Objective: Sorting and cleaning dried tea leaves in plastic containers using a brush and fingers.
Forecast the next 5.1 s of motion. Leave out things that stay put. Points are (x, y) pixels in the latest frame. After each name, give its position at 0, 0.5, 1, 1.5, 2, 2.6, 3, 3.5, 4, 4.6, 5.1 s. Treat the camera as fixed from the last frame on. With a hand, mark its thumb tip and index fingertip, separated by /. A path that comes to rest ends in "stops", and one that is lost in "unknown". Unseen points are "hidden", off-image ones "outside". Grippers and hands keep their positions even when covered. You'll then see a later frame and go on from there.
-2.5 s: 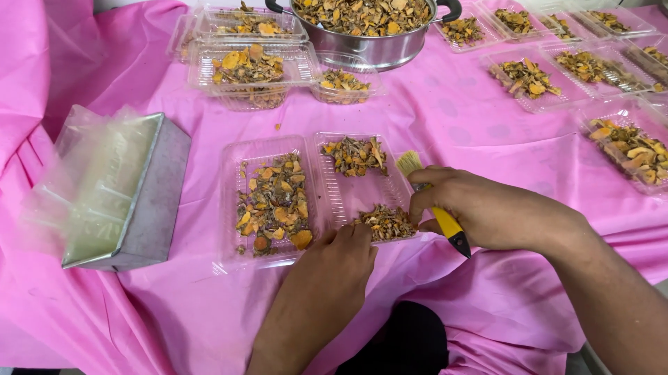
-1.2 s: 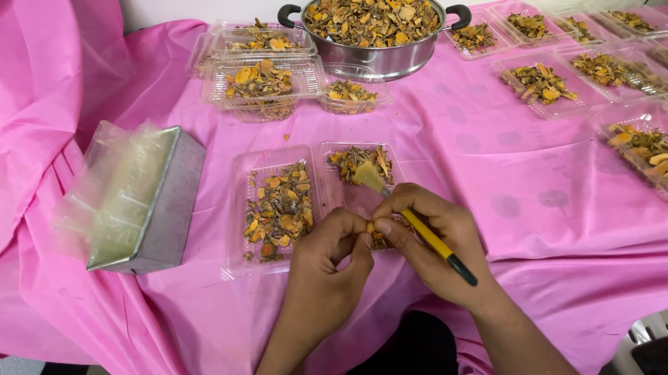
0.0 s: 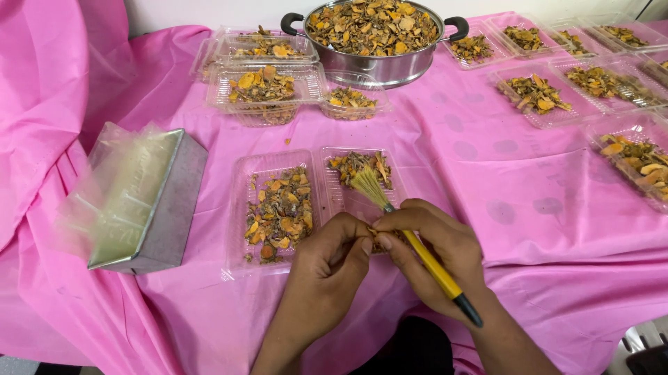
yellow-handled paintbrush: (413, 242) (416, 250) (436, 263) (405, 177) (410, 180) (419, 221) (442, 221) (422, 215) (422, 211) (414, 203) (411, 220)
left hand: (369, 242)/(373, 252) (371, 246)/(364, 251) (349, 251)/(338, 253) (332, 232)/(329, 238) (318, 236)/(329, 231) (357, 264)/(348, 261) (357, 265)/(347, 261) (350, 262)/(351, 248) (323, 259)/(313, 267) (331, 259)/(322, 261) (336, 259)/(331, 243)
right hand: (383, 237)/(377, 226) (383, 236)/(378, 228) (409, 257)/(405, 233) (362, 177)/(365, 173) (387, 176)/(373, 167) (437, 246)/(385, 219) (418, 233)/(403, 224) (398, 230)/(384, 221) (393, 220)/(375, 210) (382, 202)/(364, 187) (411, 238)/(354, 216)

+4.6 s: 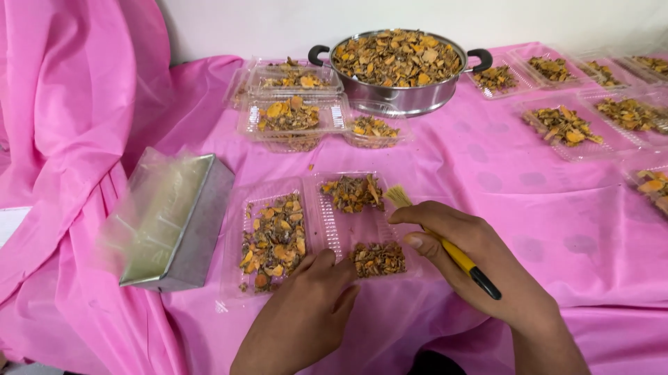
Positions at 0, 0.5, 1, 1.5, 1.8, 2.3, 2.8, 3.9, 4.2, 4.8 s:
yellow-handled paintbrush: (444, 242) (439, 257) (450, 249) (435, 250) (430, 241) (450, 233) (440, 232) (432, 251) (429, 251) (430, 286)
small orange dried tea piece: hidden hidden hidden hidden hidden hidden (402, 226) (388, 246) (379, 242) (361, 234)
left hand: (354, 291)/(345, 293) (360, 292)/(355, 274) (346, 241)/(342, 248) (386, 212)/(375, 233) (345, 253)/(357, 258) (345, 256)/(351, 266) (392, 234)/(391, 241) (381, 252)/(381, 258) (374, 259)/(372, 257) (367, 244)/(358, 253)
right hand: (411, 239)/(391, 222) (438, 275)/(380, 250) (419, 247)/(401, 249) (405, 258)/(390, 251) (404, 251)/(390, 247) (416, 241)/(408, 236) (402, 236)/(403, 229) (391, 255)/(391, 252) (395, 246)/(385, 241) (426, 288)/(402, 256)

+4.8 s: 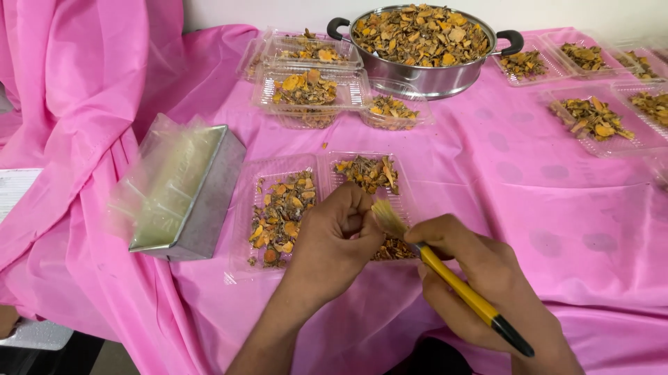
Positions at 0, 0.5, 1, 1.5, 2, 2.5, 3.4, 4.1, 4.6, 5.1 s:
yellow-handled paintbrush: (440, 269) (471, 254) (442, 238) (444, 237) (470, 246) (412, 164) (413, 231) (392, 236) (443, 222) (439, 232)
small orange dried tea piece: (373, 213) (377, 216) (396, 231) (397, 227) (378, 213) hidden hidden hidden hidden hidden
left hand: (378, 223)/(369, 231) (372, 229)/(369, 234) (393, 233)/(391, 243) (392, 235)/(396, 243) (374, 221)/(375, 233) (351, 208)/(359, 211) (338, 223)/(346, 230) (338, 227)/(348, 225) (378, 234)/(381, 237) (384, 248)/(385, 257)
right hand: (436, 270)/(415, 236) (449, 247)/(429, 226) (409, 238)/(403, 226) (408, 232)/(406, 216) (428, 227)/(418, 210) (369, 158)/(372, 159) (419, 241)/(370, 233) (362, 252)/(358, 253) (396, 232)/(397, 230) (411, 243)/(405, 245)

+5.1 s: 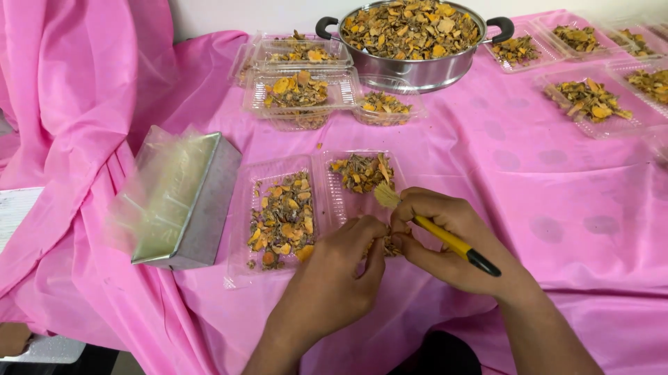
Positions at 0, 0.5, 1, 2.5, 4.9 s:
yellow-handled paintbrush: (433, 229) (447, 280) (459, 249) (495, 256) hidden
small brown dried tea piece: (389, 231) (360, 225) (365, 224) (380, 222) hidden
left hand: (380, 248)/(381, 257) (361, 235)/(364, 241) (365, 226)/(358, 242) (369, 227)/(373, 237) unknown
right hand: (406, 242)/(400, 244) (414, 264)/(404, 240) (424, 232)/(411, 219) (445, 237)/(443, 223) unknown

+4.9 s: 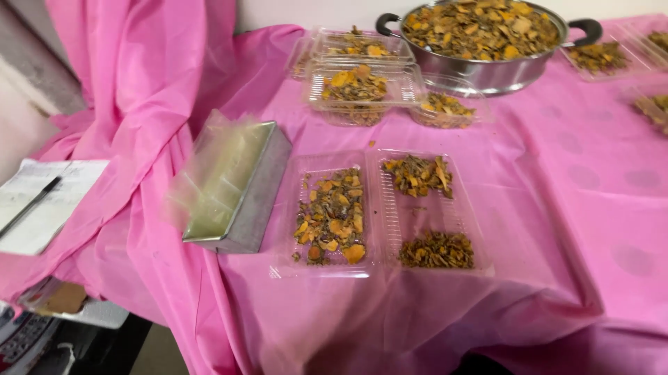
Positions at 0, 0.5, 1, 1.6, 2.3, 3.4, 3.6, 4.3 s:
yellow-handled paintbrush: hidden hidden (554, 216) (468, 237) (472, 241) (489, 233) (532, 229) (532, 263)
small brown dried tea piece: hidden hidden hidden hidden hidden (436, 231) (416, 201) (411, 195)

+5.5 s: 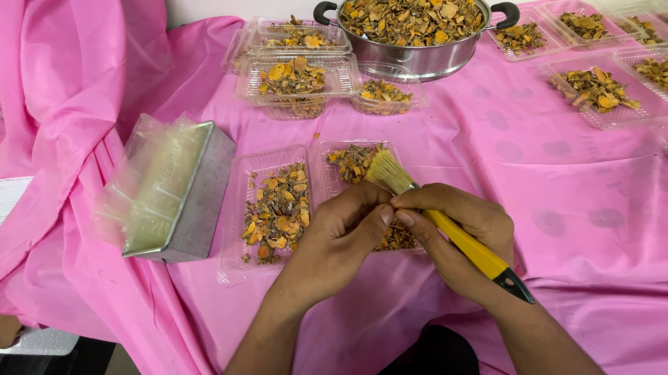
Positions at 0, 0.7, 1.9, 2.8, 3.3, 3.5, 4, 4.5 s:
yellow-handled paintbrush: (446, 225) (478, 261) (405, 147) (396, 183) (421, 217) (433, 211) (431, 219) (433, 221)
small brown dried tea piece: (394, 205) (379, 194) hidden hidden hidden hidden hidden hidden
left hand: (391, 209)/(398, 219) (371, 193)/(378, 214) (336, 188)/(346, 183) (342, 190)/(350, 185) (340, 192)/(344, 205) (346, 194)/(351, 199) (349, 194)/(351, 206) (350, 193)/(352, 205)
right hand: (401, 213)/(395, 204) (443, 244)/(451, 211) (376, 142)/(365, 143) (390, 195)/(363, 184) (413, 227)/(414, 236) (403, 223)/(406, 229) (409, 232)/(402, 236) (404, 229)/(392, 232)

